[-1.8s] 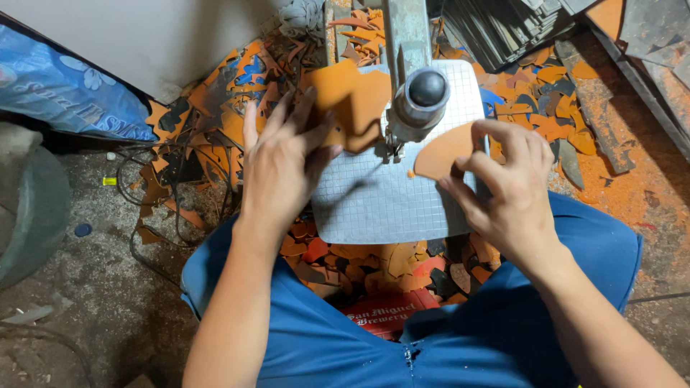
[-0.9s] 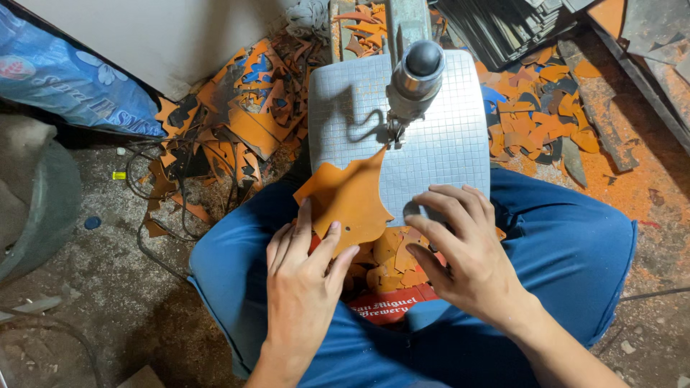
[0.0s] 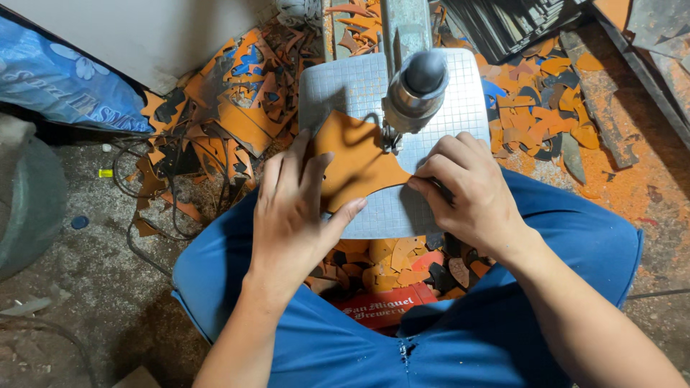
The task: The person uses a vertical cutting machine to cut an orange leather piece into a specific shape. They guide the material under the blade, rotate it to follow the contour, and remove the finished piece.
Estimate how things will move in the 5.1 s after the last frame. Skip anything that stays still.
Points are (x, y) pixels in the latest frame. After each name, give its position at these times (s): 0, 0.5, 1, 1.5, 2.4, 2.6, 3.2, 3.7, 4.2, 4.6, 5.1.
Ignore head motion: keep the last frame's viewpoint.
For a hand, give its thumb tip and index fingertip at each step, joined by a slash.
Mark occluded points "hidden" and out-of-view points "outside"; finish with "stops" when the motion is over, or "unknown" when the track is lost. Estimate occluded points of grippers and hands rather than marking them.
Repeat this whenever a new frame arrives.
large orange leather piece with a hole: (356, 160) (354, 150) (355, 148) (355, 146) (356, 144) (355, 143) (356, 139) (356, 138) (355, 135) (355, 133) (354, 129)
left hand: (361, 205)/(327, 157) (360, 196)/(329, 149) (359, 193)/(332, 149) (361, 190)/(333, 148) (362, 186)/(334, 144) (361, 185)/(335, 143) (362, 180)/(336, 139) (361, 178)/(337, 135) (363, 177)/(338, 132) (362, 173)/(338, 127) (364, 172)/(339, 124)
right hand: (413, 186)/(423, 178) (411, 181)/(425, 176) (412, 180)/(427, 176) (414, 176)/(426, 171) (413, 173)/(431, 158) (409, 174)/(431, 151) (411, 169)/(431, 152) (410, 167)/(433, 153) (410, 164)/(433, 152) stops

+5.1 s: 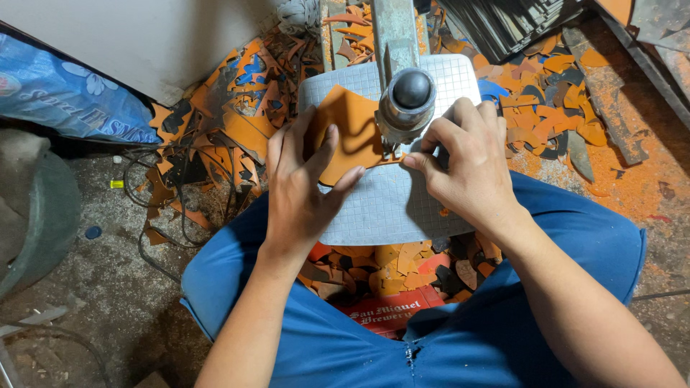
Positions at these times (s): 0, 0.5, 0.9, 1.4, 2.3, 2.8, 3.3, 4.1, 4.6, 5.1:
large orange leather piece with a hole: (350, 135) (350, 131) (349, 130) (348, 128) (327, 151) (382, 225) (392, 212) (400, 194) stops
small triangular leather scrap: hidden hidden hidden hidden (450, 101) (467, 109) stops
left hand: (361, 176)/(335, 130) (361, 173)/(335, 127) (360, 169)/(334, 125) (360, 169)/(335, 125) (340, 193)/(314, 162) (388, 282)/(373, 236) (392, 275)/(379, 221) (394, 251)/(382, 203) (392, 243)/(376, 200) (391, 241)/(374, 197)
right hand: (406, 163)/(429, 150) (407, 160)/(429, 149) (406, 160)/(430, 148) (405, 157)/(429, 146) (453, 114)/(475, 121) (406, 256)/(410, 199) (428, 220)/(420, 182) (432, 192)/(419, 154) (431, 189)/(418, 153) (425, 216)/(419, 151)

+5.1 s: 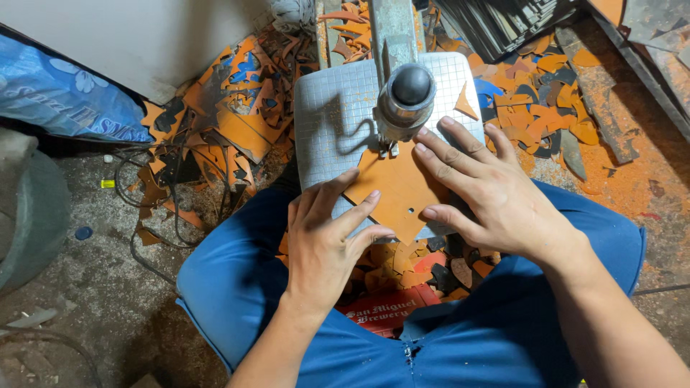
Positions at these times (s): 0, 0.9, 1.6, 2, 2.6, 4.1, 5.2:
large orange leather piece with a hole: (399, 189) (400, 185) (401, 185) (400, 184) (399, 182) (389, 174) (389, 168)
left hand: (391, 239)/(373, 195) (391, 231)/(374, 189) (392, 230)/(375, 187) (391, 228)/(374, 186) (388, 225)/(373, 184) (366, 210)/(362, 163) (390, 213)/(360, 149)

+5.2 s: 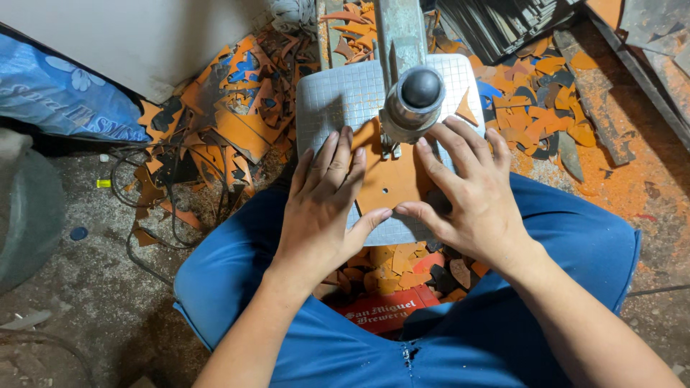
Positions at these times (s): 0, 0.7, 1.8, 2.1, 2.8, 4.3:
large orange leather piece with a hole: (388, 170) (388, 168) (387, 162) (388, 161) (387, 157) (384, 150)
left hand: (389, 215)/(359, 151) (389, 213)/(363, 152) (387, 208)/(363, 147) (384, 205)/(361, 146) (383, 200)/(360, 141) (381, 191)/(365, 134)
right hand: (401, 209)/(420, 145) (413, 204)/(419, 146) (410, 201)/(423, 142) (410, 199)/(423, 140) (410, 198)/(420, 137) (410, 192)/(423, 140)

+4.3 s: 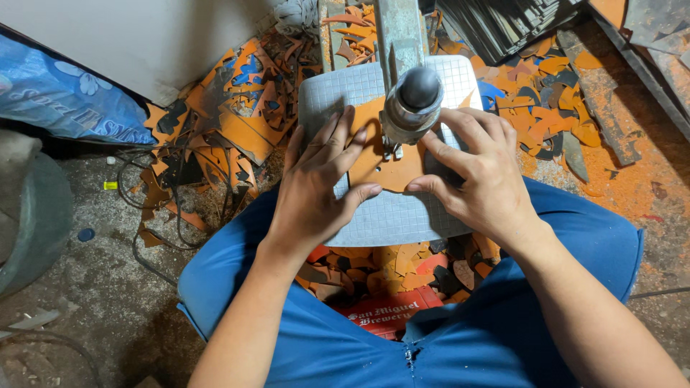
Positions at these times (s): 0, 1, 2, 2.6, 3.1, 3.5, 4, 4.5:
large orange leather piece with a hole: (385, 149) (384, 144) (381, 140) (379, 136) (378, 132) (378, 129) (376, 125) (375, 121)
left hand: (382, 190)/(366, 133) (378, 187)/(368, 124) (376, 182)/(365, 121) (374, 179)/(363, 120) (373, 175)/(362, 119) (373, 172)/(363, 117) stops
right hand: (411, 190)/(423, 139) (410, 186)/(426, 136) (410, 181)/(426, 137) (408, 179)/(428, 140) (409, 176)/(425, 139) (406, 174)/(424, 135) (415, 171)/(422, 133) (415, 166)/(424, 132)

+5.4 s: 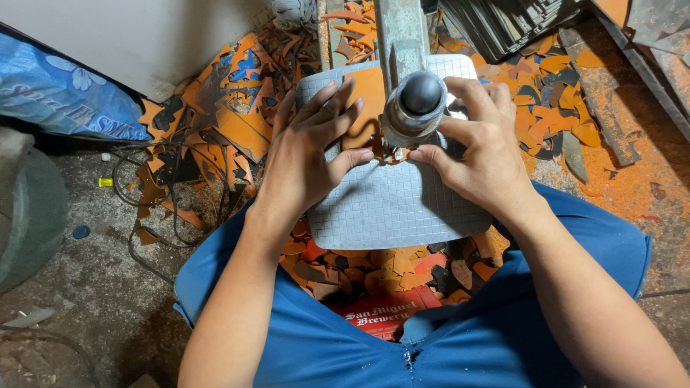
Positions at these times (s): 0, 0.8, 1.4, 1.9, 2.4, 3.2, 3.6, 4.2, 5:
large orange leather piece with a hole: (370, 111) (369, 103) (363, 84) (340, 155) (349, 206) (376, 228) (387, 231) (400, 220) (392, 206)
curved orange leather cutout: hidden hidden (432, 76) (435, 186) hidden hidden hidden hidden hidden
left hand: (368, 159)/(358, 105) (368, 151)/(363, 95) (365, 131)/(353, 84) (350, 202)/(328, 159) (363, 254)/(339, 211) (367, 256)/(358, 217) (370, 255)/(363, 210) (372, 258)/(374, 220) (371, 221)/(356, 184)
right hand: (414, 159)/(423, 126) (415, 154)/(423, 119) (428, 134)/(428, 102) (439, 223)/(451, 176) (433, 306)/(433, 262) (395, 284)/(389, 258) (397, 289)/(412, 232) (417, 282)/(435, 228) (429, 242)/(429, 198)

